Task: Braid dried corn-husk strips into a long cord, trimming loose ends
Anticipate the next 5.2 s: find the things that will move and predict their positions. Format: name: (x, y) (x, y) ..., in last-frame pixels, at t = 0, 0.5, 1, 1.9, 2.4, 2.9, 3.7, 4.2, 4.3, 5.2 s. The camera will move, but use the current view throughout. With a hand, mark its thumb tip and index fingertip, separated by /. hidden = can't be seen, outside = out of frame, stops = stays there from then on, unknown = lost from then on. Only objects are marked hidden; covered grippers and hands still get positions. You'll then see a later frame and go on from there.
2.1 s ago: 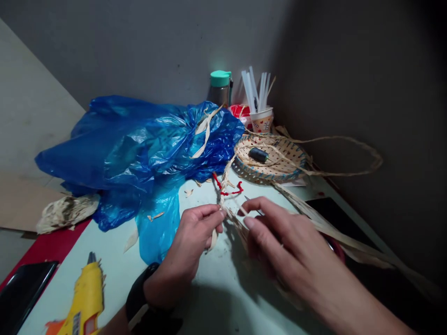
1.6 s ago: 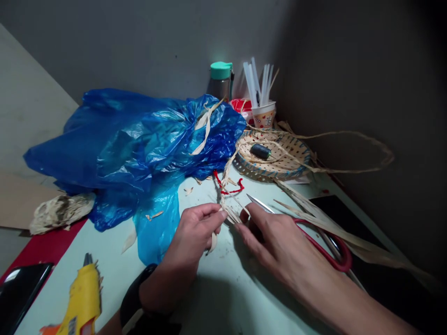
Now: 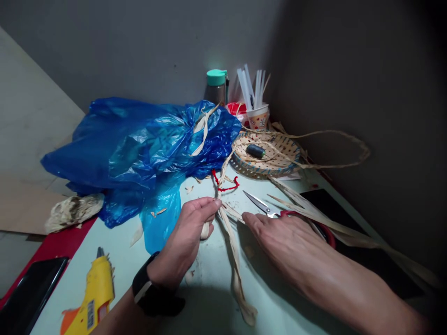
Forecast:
left hand: (224, 200)/(217, 215) (226, 199)/(220, 213) (227, 199)/(221, 213) (226, 208)/(230, 218) (222, 209)/(222, 221) (214, 213)/(219, 203) (224, 214)/(225, 224) (230, 209)/(228, 214) (229, 209)/(225, 219) (225, 217)/(223, 215)
right hand: (274, 245)/(252, 235) (244, 225)/(240, 219) (243, 229)/(234, 227) (231, 236)/(224, 222) (221, 206)/(223, 221) (218, 205)/(225, 222) (223, 206)/(229, 220) (231, 214)/(226, 226) (239, 215)/(233, 223) (218, 211)/(217, 218)

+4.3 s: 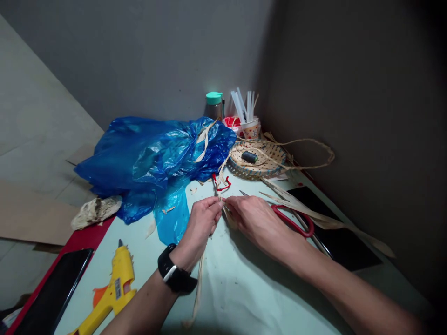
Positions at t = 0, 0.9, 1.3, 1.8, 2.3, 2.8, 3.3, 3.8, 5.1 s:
long corn-husk strip: (323, 221) (323, 221) (323, 221) (323, 221) (323, 221) (323, 221) (335, 223) (323, 215) (237, 210)
left hand: (227, 202)/(224, 211) (224, 208)/(222, 207) (218, 212)/(220, 211) (222, 233)/(233, 224) (227, 204)/(229, 206) (230, 206)/(222, 213) (224, 205)/(221, 211) stops
right hand: (235, 208)/(231, 215) (219, 204)/(218, 211) (222, 206)/(233, 221) (221, 205)/(219, 217) (222, 204)/(228, 217) (237, 220)/(229, 212) (261, 191)/(259, 194) (275, 196)/(277, 202) (229, 209)/(233, 216)

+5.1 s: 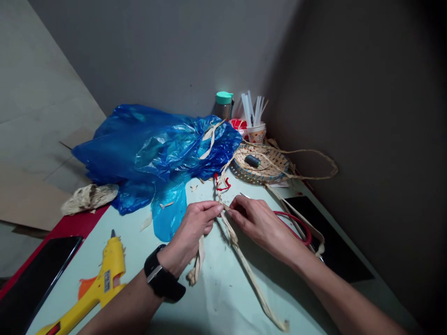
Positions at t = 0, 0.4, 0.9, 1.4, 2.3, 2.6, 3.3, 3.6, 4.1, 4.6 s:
long corn-husk strip: (236, 212) (309, 289) (299, 305) (232, 216) hidden hidden hidden hidden hidden hidden
left hand: (226, 207)/(225, 214) (226, 205)/(221, 217) (225, 210)/(224, 219) (225, 210)/(227, 216) (219, 220)/(219, 228) (227, 237)/(232, 237) (229, 217)/(225, 218) (228, 219)/(225, 226) (228, 220)/(228, 220) (225, 221)/(224, 214)
right hand: (231, 210)/(233, 218) (231, 212)/(236, 219) (232, 218)/(229, 218) (230, 205)/(230, 206) (223, 211)/(224, 227) (223, 214)/(222, 223) (228, 222)/(224, 231) (237, 228)/(237, 232) (236, 206)/(235, 214) (222, 216)/(229, 230)

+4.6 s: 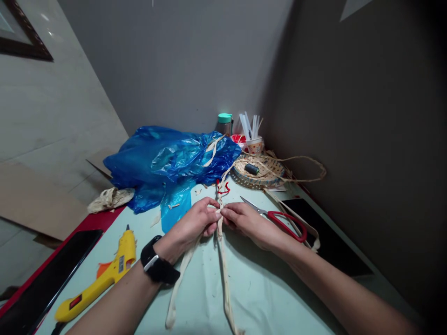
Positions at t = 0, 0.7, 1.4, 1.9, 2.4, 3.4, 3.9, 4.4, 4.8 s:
left hand: (224, 215)/(223, 210) (220, 232)/(226, 234) (226, 215)/(228, 218) (222, 216)/(221, 228) (225, 220)/(225, 223) (218, 216)/(217, 227) (223, 217)/(217, 224) (224, 215)/(223, 221) (226, 219)/(225, 220)
right hand: (221, 211)/(228, 225) (218, 216)/(229, 228) (220, 220)/(221, 230) (228, 242)/(227, 244) (221, 213)/(222, 222) (221, 217)/(225, 235) (231, 212)/(233, 227) (222, 218)/(218, 217) (227, 216)/(224, 218)

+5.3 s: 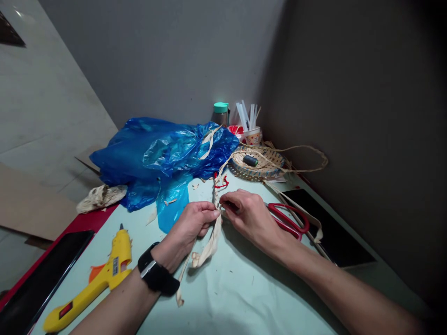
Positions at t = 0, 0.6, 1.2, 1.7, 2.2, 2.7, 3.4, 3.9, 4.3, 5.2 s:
braided corn-husk cord: (217, 200) (216, 201) (211, 194) (209, 188) (208, 189) (209, 188) (212, 195) (215, 197) stops
red-handled scissors: (277, 213) (277, 213) (267, 209) (259, 205) (227, 213) (228, 215) (272, 206) stops
left hand: (224, 213)/(217, 215) (223, 212)/(218, 215) (218, 210)/(215, 208) (213, 205)/(210, 201) (214, 206)/(204, 202) (214, 204)/(210, 202) (217, 207)/(216, 217) (217, 212)/(218, 225) (215, 214)/(218, 225) (224, 209)/(224, 214)
right hand: (228, 207)/(221, 209) (227, 246)/(213, 229) (274, 221)/(277, 218) (259, 223)/(257, 194) (228, 221)/(226, 208) (228, 219)/(225, 221) (283, 215)/(283, 214) (215, 205)/(222, 219) (221, 208)/(221, 223) (218, 209)/(218, 223)

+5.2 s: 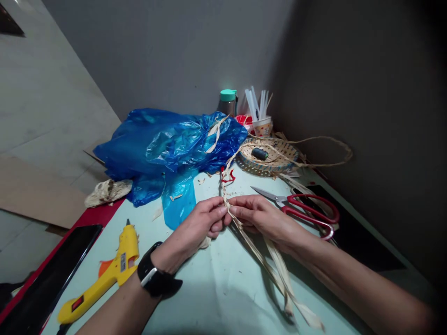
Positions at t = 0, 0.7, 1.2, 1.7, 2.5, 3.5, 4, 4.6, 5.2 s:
red-handled scissors: (291, 205) (291, 205) (291, 205) (291, 205) (291, 205) (291, 205) (291, 205) (284, 210) (273, 236)
left hand: (232, 207)/(231, 212) (231, 213)/(225, 227) (233, 215)/(233, 214) (224, 217)/(223, 214) (227, 205)/(229, 208) (232, 211)/(228, 215) (232, 211)/(226, 219) (233, 211)/(224, 215) (228, 207)/(223, 209)
right hand: (225, 207)/(225, 222) (233, 224)/(232, 227) (231, 205)/(231, 208) (226, 214)/(235, 228) (225, 209)/(227, 227) (237, 205)/(239, 216) (253, 193)/(254, 203) (301, 221)/(295, 212) (271, 260)/(270, 204)

